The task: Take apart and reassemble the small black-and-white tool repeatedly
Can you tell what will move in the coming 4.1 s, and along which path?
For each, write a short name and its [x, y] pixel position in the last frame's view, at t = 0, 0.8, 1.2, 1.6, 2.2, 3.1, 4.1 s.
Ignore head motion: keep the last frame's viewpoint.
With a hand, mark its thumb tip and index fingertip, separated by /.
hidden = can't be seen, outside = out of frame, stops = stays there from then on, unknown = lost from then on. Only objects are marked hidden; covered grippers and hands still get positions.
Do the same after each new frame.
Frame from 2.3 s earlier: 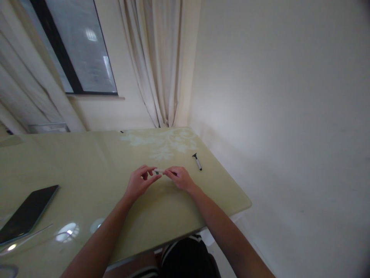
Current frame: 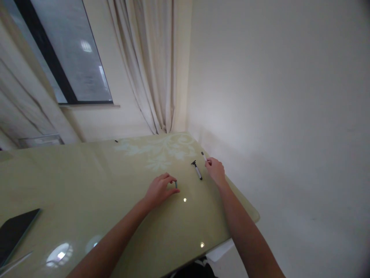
dark green razor cartridge: [176, 185] [186, 170] stops
left hand: [178, 189]/[177, 181] [189, 174]/[186, 168] [188, 173]/[185, 169] [187, 175]/[183, 168] [186, 179]/[182, 178] [178, 173]/[181, 165] [186, 168]/[186, 170]
right hand: [207, 160]/[205, 160] [207, 165]/[206, 168] [206, 166]/[206, 167] [206, 164]/[207, 161] [197, 165]/[201, 167] [197, 168]/[199, 167] [194, 168]/[197, 167]

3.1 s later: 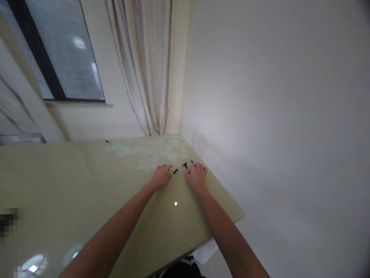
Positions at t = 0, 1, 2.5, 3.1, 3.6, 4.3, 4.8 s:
black-and-silver razor handle: [187, 168] [185, 168] [117, 188] [121, 185] [119, 180] [119, 178] [151, 182]
white toothbrush with dark bristles: [193, 163] [193, 163] [193, 163] [193, 163] [195, 167] [142, 176] [142, 177]
dark green razor cartridge: [175, 171] [177, 170] [128, 177] [131, 181] stops
left hand: [170, 176]/[172, 167] [177, 170]/[178, 172] [129, 176]/[130, 179] [126, 181]/[123, 178] [125, 181]/[120, 178] [126, 182]/[121, 190] [148, 183]/[146, 185]
right hand: [188, 170]/[190, 169] [186, 170]/[188, 169] [128, 184]/[134, 171] [127, 186]/[134, 175] [198, 168]/[197, 165] [142, 182]/[146, 174] [151, 171]/[150, 179]

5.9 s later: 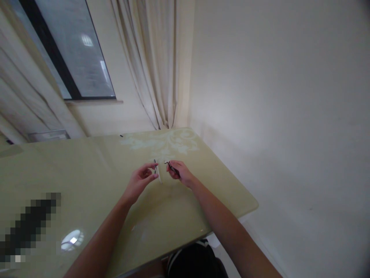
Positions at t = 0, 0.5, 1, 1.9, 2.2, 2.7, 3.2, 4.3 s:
black-and-silver razor handle: [173, 169] [199, 154] [201, 155] [176, 169] [172, 170] [171, 170] [172, 174] [167, 174]
dark green razor cartridge: [147, 172] [147, 172] [147, 172] [155, 170] [164, 174] [163, 175] [165, 174] [159, 172]
dark razor cartridge: [156, 171] [191, 160] [194, 162] stops
left hand: [159, 174]/[158, 165] [191, 166]/[189, 161] [191, 164]/[187, 157] [155, 174]/[155, 166] [164, 178]/[163, 168] [158, 171]/[164, 175] [163, 175]/[166, 180] [160, 177]/[161, 166]
right hand: [170, 160]/[168, 170] [201, 145]/[196, 152] [203, 146]/[198, 152] [171, 161]/[168, 167] [165, 174]/[162, 175] [164, 176]/[165, 176] [163, 181]/[164, 178] [165, 172]/[162, 177]

